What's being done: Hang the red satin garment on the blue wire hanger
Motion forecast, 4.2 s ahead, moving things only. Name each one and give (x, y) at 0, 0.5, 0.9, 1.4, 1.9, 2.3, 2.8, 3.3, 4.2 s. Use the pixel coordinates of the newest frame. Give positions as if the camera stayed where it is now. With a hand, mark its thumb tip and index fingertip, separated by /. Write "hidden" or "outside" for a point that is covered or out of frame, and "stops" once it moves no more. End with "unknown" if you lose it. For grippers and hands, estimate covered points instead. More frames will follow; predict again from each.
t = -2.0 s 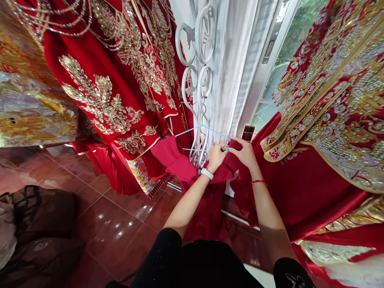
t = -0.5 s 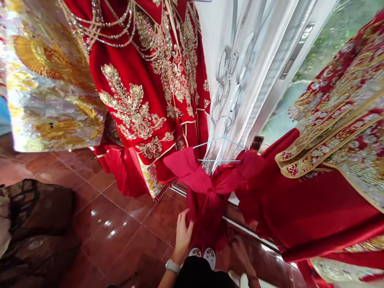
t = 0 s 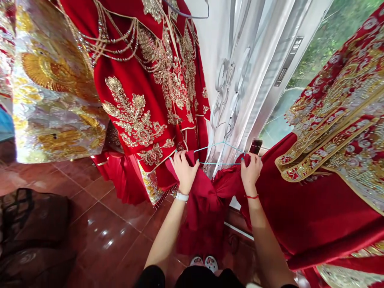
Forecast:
red satin garment: (210, 202) (212, 204) (212, 201) (213, 212) (214, 219) (215, 220) (217, 223) (215, 220) (208, 224)
blue wire hanger: (220, 154) (222, 156) (224, 159) (232, 161) stops
left hand: (195, 161)/(187, 152) (189, 161)/(187, 154) (184, 160)/(183, 157) (181, 170)/(181, 164) (186, 184)/(184, 177) (191, 192)/(187, 182) (197, 196)/(185, 184) (188, 192)/(184, 183) (184, 202)/(179, 201)
right hand: (244, 160)/(247, 153) (252, 161)/(248, 157) (259, 159)/(256, 157) (252, 178)/(249, 174) (248, 181)/(240, 176) (247, 181)/(239, 177) (250, 183)/(242, 180) (251, 181)/(246, 183) (227, 176)/(227, 172)

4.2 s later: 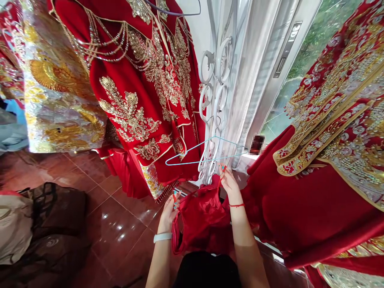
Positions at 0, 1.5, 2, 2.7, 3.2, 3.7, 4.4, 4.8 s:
red satin garment: (204, 218) (209, 209) (216, 212) (218, 212) (216, 209) (211, 203) (206, 208) (205, 204)
blue wire hanger: (209, 150) (219, 154) (220, 156) (218, 158) (218, 155) (213, 151) stops
left hand: (179, 195)/(175, 194) (193, 163)/(195, 162) (191, 160)/(187, 165) (190, 163)/(181, 168) (191, 160)/(188, 166) (185, 196)/(188, 189) (176, 192)/(173, 195) (177, 189)/(182, 185)
right hand: (222, 170)/(223, 166) (224, 165)/(226, 167) (254, 178)/(254, 172) (262, 158)/(260, 155) (246, 156)/(244, 154) (246, 171)/(243, 164) (192, 170)/(190, 170) (194, 168)/(191, 174)

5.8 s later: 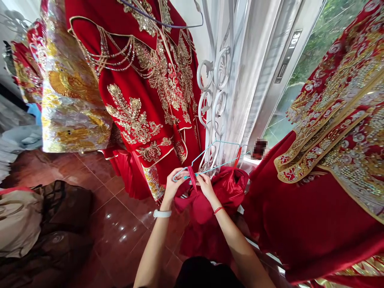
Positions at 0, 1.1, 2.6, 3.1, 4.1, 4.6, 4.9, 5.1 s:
red satin garment: (207, 210) (208, 207) (206, 205) (208, 204) (204, 203) (204, 200) (207, 200) (209, 200)
left hand: (189, 178)/(187, 172) (180, 178)/(175, 171) (241, 170)/(239, 170) (232, 172)/(236, 168) (177, 171)/(176, 171) (183, 162)/(177, 165) (195, 162)/(191, 162) unknown
right hand: (196, 175)/(193, 177) (241, 179)/(241, 176) (242, 160)/(249, 158) (251, 170)/(255, 165) (184, 168)/(184, 167) (187, 168)/(186, 168) (190, 167)/(190, 169) (201, 171)/(198, 170)

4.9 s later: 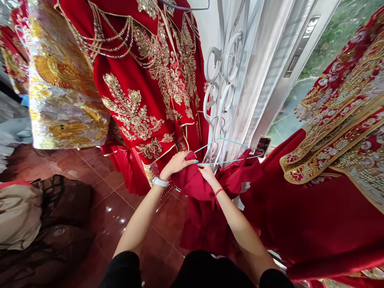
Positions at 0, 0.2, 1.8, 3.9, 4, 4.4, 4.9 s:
red satin garment: (209, 198) (212, 198) (218, 199) (210, 198) (210, 198) (209, 203) (209, 204)
right hand: (192, 165)/(191, 167) (204, 169)/(201, 168) (264, 157)/(261, 154) unknown

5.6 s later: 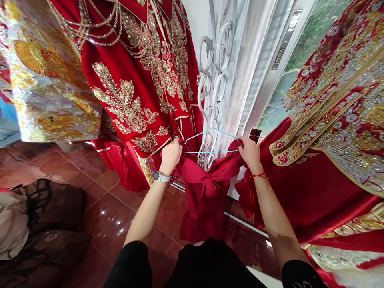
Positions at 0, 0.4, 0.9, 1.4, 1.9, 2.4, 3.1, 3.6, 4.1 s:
red satin garment: (207, 192) (206, 188) (205, 200) (206, 202) (208, 202) (208, 201) (203, 204) (198, 201) (195, 201)
left hand: (179, 146)/(178, 139) (159, 147)/(161, 140) (168, 167)/(172, 164) (178, 176)/(178, 176) (183, 184)/(176, 178) (188, 187)/(183, 177) (180, 181)/(172, 173) (179, 182)/(163, 171) (175, 169)/(151, 156)
right hand: (241, 145)/(237, 139) (251, 144)/(245, 136) (247, 163)/(242, 159) (236, 167)/(234, 166) (241, 168)/(238, 170) (236, 167)/(235, 169) (221, 166)/(226, 159) (213, 158)/(218, 149) (215, 156)/(219, 153)

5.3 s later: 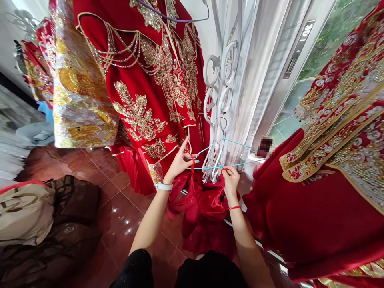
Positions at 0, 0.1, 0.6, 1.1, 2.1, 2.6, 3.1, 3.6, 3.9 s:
red satin garment: (203, 210) (203, 209) (204, 211) (209, 213) (219, 213) (216, 211) (213, 208) (209, 203) (209, 205)
left hand: (198, 161)/(188, 139) (199, 161)/(192, 140) (197, 162)/(198, 163) (195, 163)/(191, 169) (190, 164)/(182, 167) (191, 164)/(182, 167) (192, 163)/(185, 167) (182, 178)/(179, 167) (186, 214)/(188, 214)
right hand: (221, 170)/(223, 169) (222, 170)/(223, 170) (222, 170)/(224, 170) (238, 175)/(247, 176) (273, 167)/(277, 166) (255, 154)/(258, 154) (248, 158)/(252, 155) (238, 169)/(237, 165) (199, 177)/(200, 169)

